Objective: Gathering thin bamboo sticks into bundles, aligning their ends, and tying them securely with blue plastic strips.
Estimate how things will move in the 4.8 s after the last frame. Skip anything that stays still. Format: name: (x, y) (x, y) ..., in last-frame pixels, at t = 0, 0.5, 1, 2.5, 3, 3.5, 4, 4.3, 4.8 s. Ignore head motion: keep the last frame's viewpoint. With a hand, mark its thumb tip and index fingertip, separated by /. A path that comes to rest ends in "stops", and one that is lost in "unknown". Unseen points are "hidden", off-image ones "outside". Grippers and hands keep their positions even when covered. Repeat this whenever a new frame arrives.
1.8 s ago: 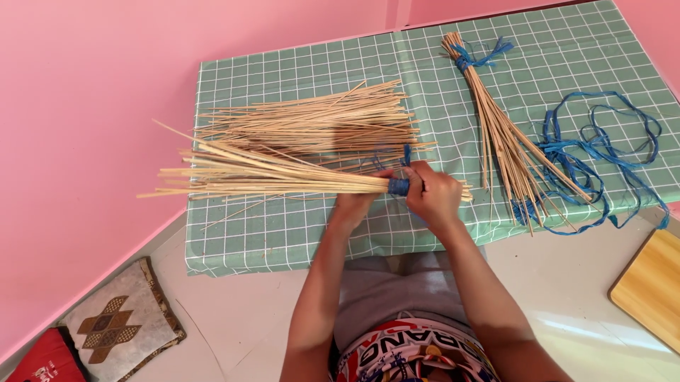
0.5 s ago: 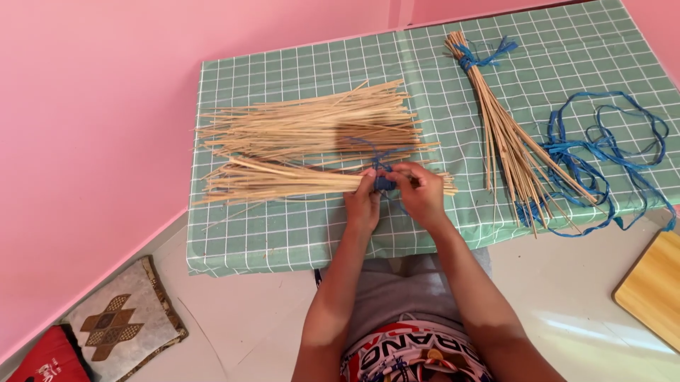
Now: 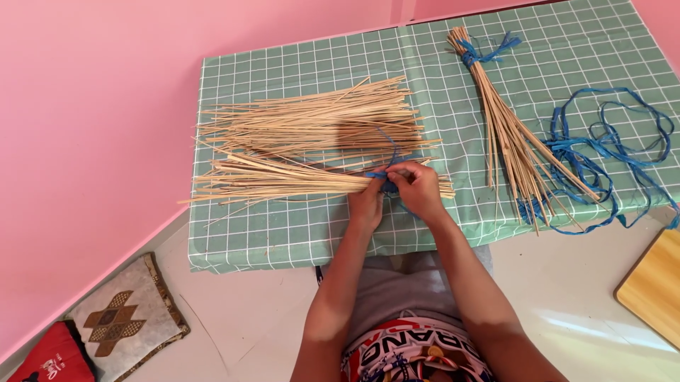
left hand: (384, 173)/(379, 171) (378, 173)/(376, 179) (378, 167)/(375, 176) (380, 171)/(380, 173) (384, 175)/(387, 176) (387, 177)/(389, 177) (383, 173)/(381, 174) (382, 173)/(380, 177) (377, 160)/(381, 161)
right hand: (388, 176)/(387, 172) (389, 177)/(383, 174) (388, 181)/(382, 178) (394, 169)/(394, 172) (396, 179)/(395, 173) (396, 185)/(403, 179) (403, 184)/(404, 180) (409, 178)/(413, 175) (413, 179)/(416, 183)

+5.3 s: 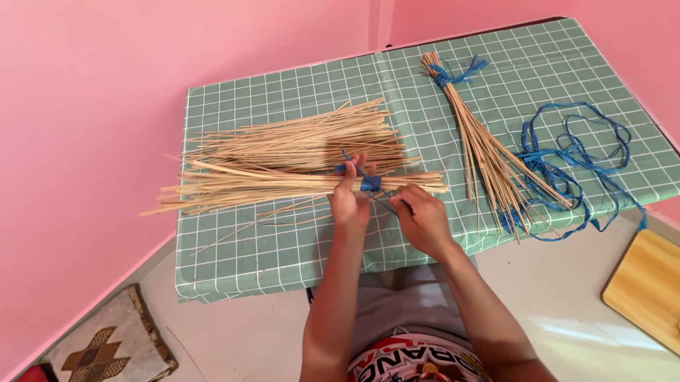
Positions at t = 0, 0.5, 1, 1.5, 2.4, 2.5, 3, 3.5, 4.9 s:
bamboo stick bundle tied with blue strip: (308, 185) (306, 165) (433, 134) (436, 153) (449, 128) (449, 127) (448, 136) stops
small untied bunch of bamboo sticks: hidden hidden hidden hidden hidden hidden (359, 202) (341, 195) (310, 193)
left hand: (348, 161)/(352, 162) (354, 160)/(356, 163) (394, 175)/(397, 172) (401, 195)/(412, 196) (359, 190)/(364, 181) (349, 190)/(355, 182) (322, 184)/(331, 195) (307, 194)/(326, 210) (333, 192)/(334, 188)
right hand: (391, 197)/(393, 208) (383, 218)/(388, 222) (424, 217)/(411, 215) (424, 210)/(421, 180) (462, 197)/(463, 170) (460, 197)/(460, 171) (401, 192)/(399, 179) (399, 169)/(403, 170) (369, 200)/(368, 194)

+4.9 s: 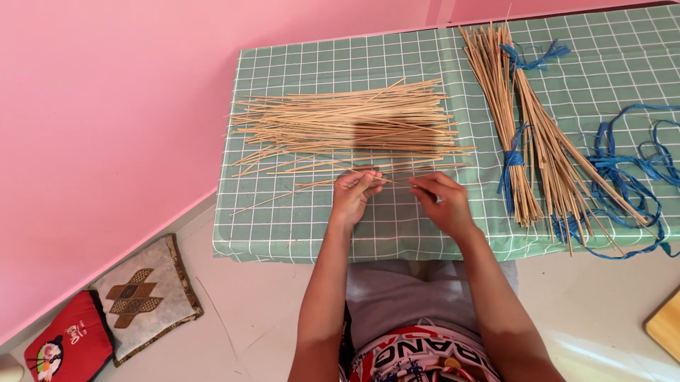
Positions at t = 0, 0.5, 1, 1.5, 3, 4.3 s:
small untied bunch of bamboo sticks: (345, 174) (351, 171) (350, 171) (348, 157) (333, 186) (321, 188)
left hand: (369, 175)/(370, 171) (372, 176)/(376, 172) (371, 172)/(374, 168) (372, 172)/(374, 169) (345, 169)/(361, 164) (349, 164)/(375, 167)
right hand: (408, 189)/(408, 182) (410, 190)/(409, 189) (406, 190)/(409, 185) (406, 189)/(407, 182) (413, 172)/(412, 167) (384, 173)/(385, 172)

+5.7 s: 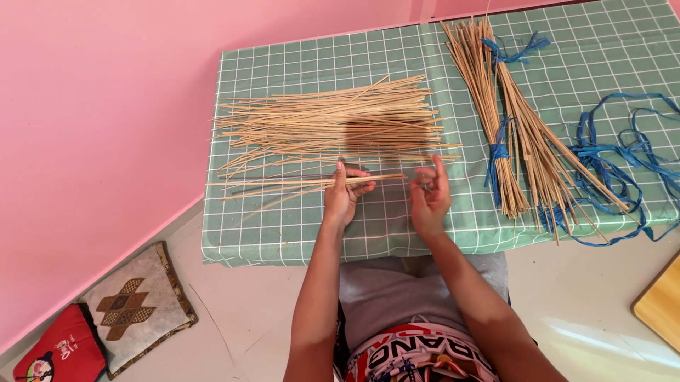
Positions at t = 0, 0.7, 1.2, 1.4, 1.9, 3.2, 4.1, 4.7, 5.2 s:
left hand: (334, 164)/(362, 175) (333, 165)/(362, 176) (334, 167)/(363, 165) (338, 169)/(355, 157) (346, 169)/(355, 168) stops
right hand: (413, 184)/(439, 156) (424, 164)/(425, 153) (445, 145)/(444, 148) (415, 161)/(415, 162) (418, 180)/(455, 155) (414, 185)/(420, 160) (421, 158)/(417, 159) (422, 183)/(452, 156) (411, 187)/(437, 155)

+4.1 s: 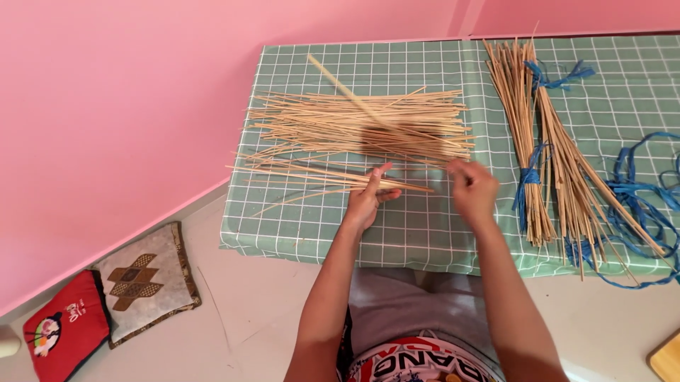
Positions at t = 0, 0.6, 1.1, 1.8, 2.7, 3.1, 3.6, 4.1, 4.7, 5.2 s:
right hand: (451, 167)/(447, 168) (450, 192)/(486, 169) (437, 196)/(470, 166) (445, 160)/(445, 160) (428, 185)/(421, 183) (464, 191)/(505, 172) (461, 192)/(508, 169) (462, 188)/(509, 169) (452, 193)/(499, 171) (451, 194)/(481, 163)

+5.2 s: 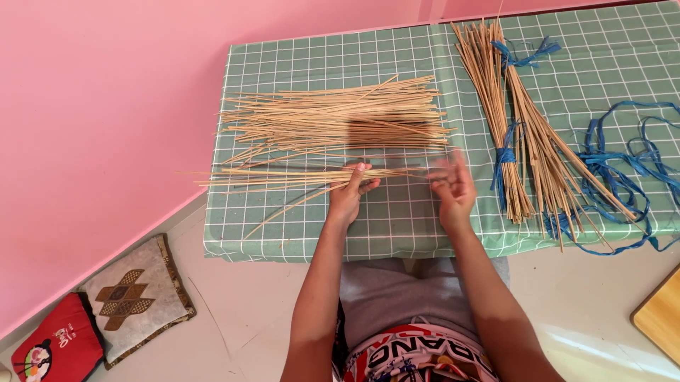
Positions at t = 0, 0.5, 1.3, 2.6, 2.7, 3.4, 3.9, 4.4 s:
right hand: (432, 182)/(459, 148) (417, 182)/(424, 161) (422, 176)/(425, 167) (432, 134)/(428, 134) (440, 136)/(435, 136) (433, 163)/(464, 131) (419, 179)/(448, 149) (406, 180)/(409, 162)

